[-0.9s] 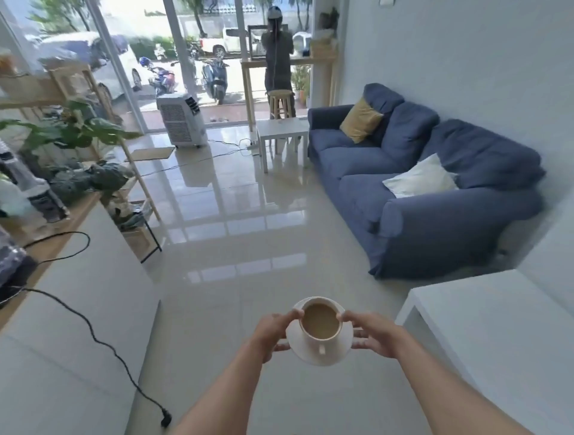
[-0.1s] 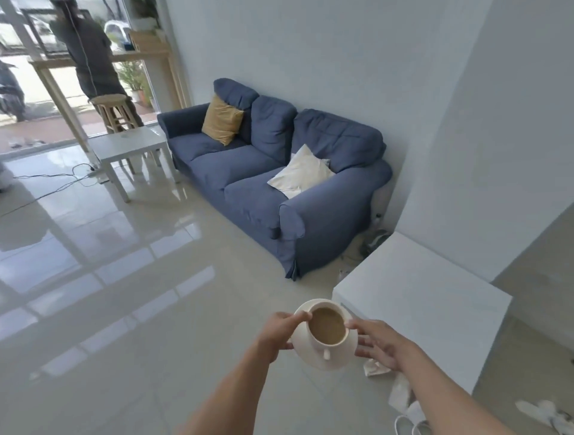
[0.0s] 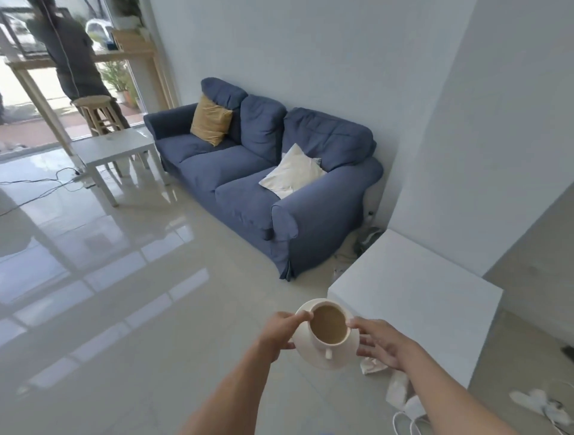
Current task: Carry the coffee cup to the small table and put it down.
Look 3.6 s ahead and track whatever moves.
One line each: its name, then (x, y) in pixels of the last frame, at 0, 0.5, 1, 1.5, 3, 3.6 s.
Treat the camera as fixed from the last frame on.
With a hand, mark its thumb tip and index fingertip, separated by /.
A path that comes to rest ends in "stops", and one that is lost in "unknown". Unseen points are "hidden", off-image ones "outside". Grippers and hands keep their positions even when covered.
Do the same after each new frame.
white coffee cup with saucer: (327, 331) (368, 297) (414, 262) (433, 254) (410, 283) (413, 279)
left hand: (312, 316)/(312, 324) (355, 282)/(352, 290) (403, 249)/(398, 255) (421, 243)/(417, 248) (406, 272)/(399, 277) (408, 271)/(407, 275)
right hand: (345, 326)/(342, 326) (384, 294)/(384, 296) (431, 261)/(429, 264) (447, 254)/(446, 256) (420, 286)/(419, 289) (421, 283)/(421, 284)

